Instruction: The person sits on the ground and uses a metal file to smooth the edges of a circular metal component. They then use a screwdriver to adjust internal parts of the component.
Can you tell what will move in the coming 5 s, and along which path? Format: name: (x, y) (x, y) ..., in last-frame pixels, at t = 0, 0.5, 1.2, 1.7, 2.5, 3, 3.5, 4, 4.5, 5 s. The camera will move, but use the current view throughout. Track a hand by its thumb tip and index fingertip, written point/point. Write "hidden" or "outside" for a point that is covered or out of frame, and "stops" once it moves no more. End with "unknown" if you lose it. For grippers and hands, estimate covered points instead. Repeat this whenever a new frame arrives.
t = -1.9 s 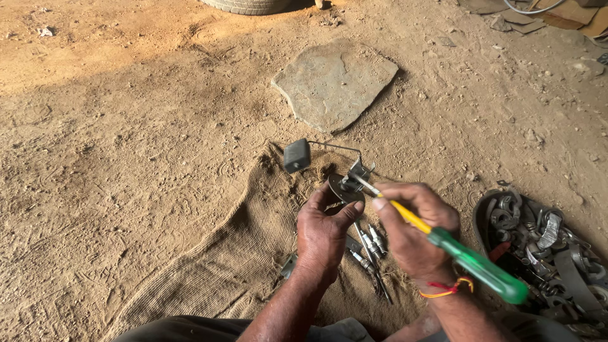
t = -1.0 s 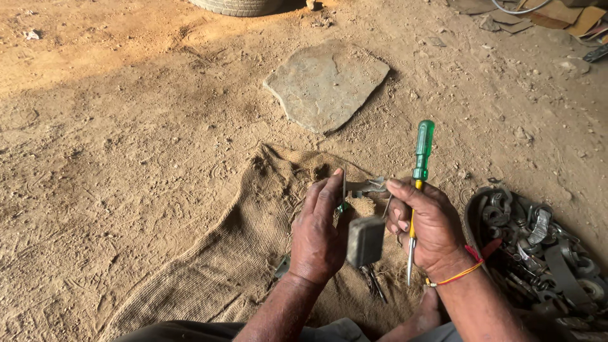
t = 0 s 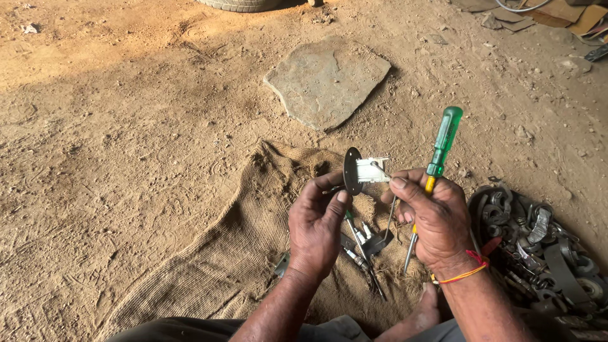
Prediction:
fuel level sender with round plate and black float: (364, 172) (363, 175) (360, 178) (356, 180) (350, 182) (351, 176) (347, 172) (356, 183) (356, 185) (332, 193)
green-handled screwdriver with yellow shaft: (430, 182) (434, 181) (426, 187) (418, 189) (402, 198) (407, 190) (402, 188) (391, 189) (391, 189) (403, 196)
left hand: (345, 193)/(346, 178) (350, 194)/(345, 184) (344, 196)/(340, 188) (338, 195)/(335, 188) (333, 198)/(332, 190) (340, 198)/(336, 175) (334, 189)/(317, 162) (339, 193)/(334, 168) (337, 190)/(334, 173) (298, 187)/(326, 186)
right hand: (399, 183)/(394, 179) (405, 178)/(400, 180) (393, 186)/(388, 183) (381, 192)/(378, 187) (363, 208)/(364, 197) (380, 191)/(378, 184) (381, 188)/(374, 187) (376, 193)/(375, 196) (378, 192)/(375, 192) (369, 201)/(366, 192)

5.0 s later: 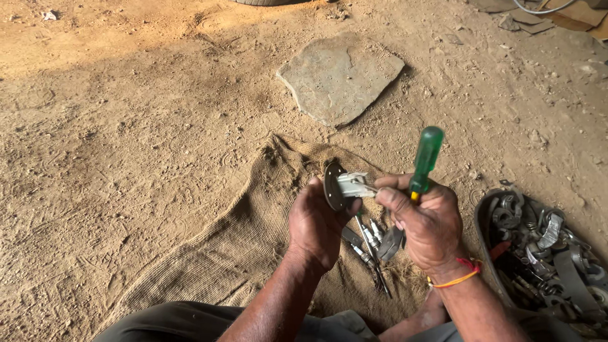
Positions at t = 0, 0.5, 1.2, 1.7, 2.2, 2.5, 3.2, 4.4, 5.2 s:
fuel level sender with round plate and black float: (344, 186) (348, 201) (373, 186) (379, 180) (383, 180) (376, 181) (362, 181) (370, 173) (367, 173)
green-handled screwdriver with yellow shaft: (416, 192) (401, 188) (417, 185) (427, 182) (430, 179) (425, 182) (407, 189) (403, 189) (399, 191)
left hand: (310, 179)/(338, 179) (313, 177)/(353, 181) (349, 184)/(357, 195) (350, 187)/(368, 186) (354, 190)/(368, 193) (350, 186)/(362, 187) (330, 175)/(355, 186) (343, 186)/(350, 171) (339, 180)/(353, 184)
right hand: (382, 196)/(379, 186) (377, 190)/(372, 184) (401, 187)/(396, 183) (410, 181)/(407, 179) (417, 176)/(412, 176) (412, 180)/(404, 181) (386, 199)/(379, 170) (374, 201)/(383, 157) (370, 198)/(384, 166)

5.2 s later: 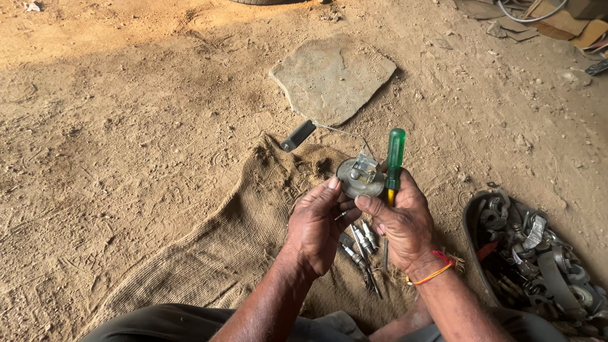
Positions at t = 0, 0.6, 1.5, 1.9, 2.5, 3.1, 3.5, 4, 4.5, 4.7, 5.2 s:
fuel level sender with round plate and black float: (360, 174) (358, 177) (348, 181) (349, 181) (355, 174) (354, 173) (356, 172) (349, 171) (349, 171) (361, 181) (373, 189)
green-handled screwdriver with yellow shaft: (391, 192) (392, 192) (385, 194) (384, 195) (383, 194) (383, 193) (383, 193) (396, 193) (412, 196) (415, 198) (416, 199)
left hand: (333, 181)/(346, 185) (338, 190)/(345, 179) (331, 188)/(341, 179) (322, 181)/(342, 181) (331, 181)/(343, 169) (332, 175)/(345, 179) (337, 176)/(347, 167) (335, 178)/(335, 172) (340, 179)/(337, 170) (347, 185)/(345, 180) (359, 195)/(357, 188)
right hand: (363, 199)/(377, 168) (355, 205)/(371, 161) (353, 209)/(369, 171) (350, 210)/(371, 174) (357, 200)/(369, 173) (358, 199)/(368, 175) (359, 198)/(369, 175) (390, 180)/(384, 169) (411, 181)/(405, 175) (418, 177)/(410, 167) (415, 179)/(410, 149)

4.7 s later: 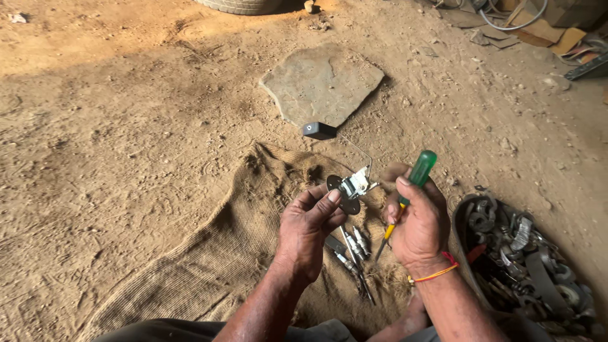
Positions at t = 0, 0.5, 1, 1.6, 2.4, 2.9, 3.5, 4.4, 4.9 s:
fuel level sender with round plate and black float: (349, 188) (361, 196) (351, 191) (349, 188) (357, 200) (336, 191) (335, 188) (328, 196) (327, 196)
left hand: (335, 193)/(333, 188) (347, 203)/(345, 195) (336, 198)/(335, 188) (337, 196)/(334, 186) (343, 206)/(342, 197) (320, 194)/(320, 188) (321, 195)/(322, 188) (308, 196)/(309, 189) (312, 195)/(315, 186)
right hand: (404, 184)/(396, 173) (401, 186)/(396, 156) (400, 192)/(399, 161) (405, 189)/(399, 165) (407, 185)/(395, 164) (402, 187)/(391, 167) (402, 185)/(393, 167) (399, 187)/(388, 167) (397, 189)/(384, 169)

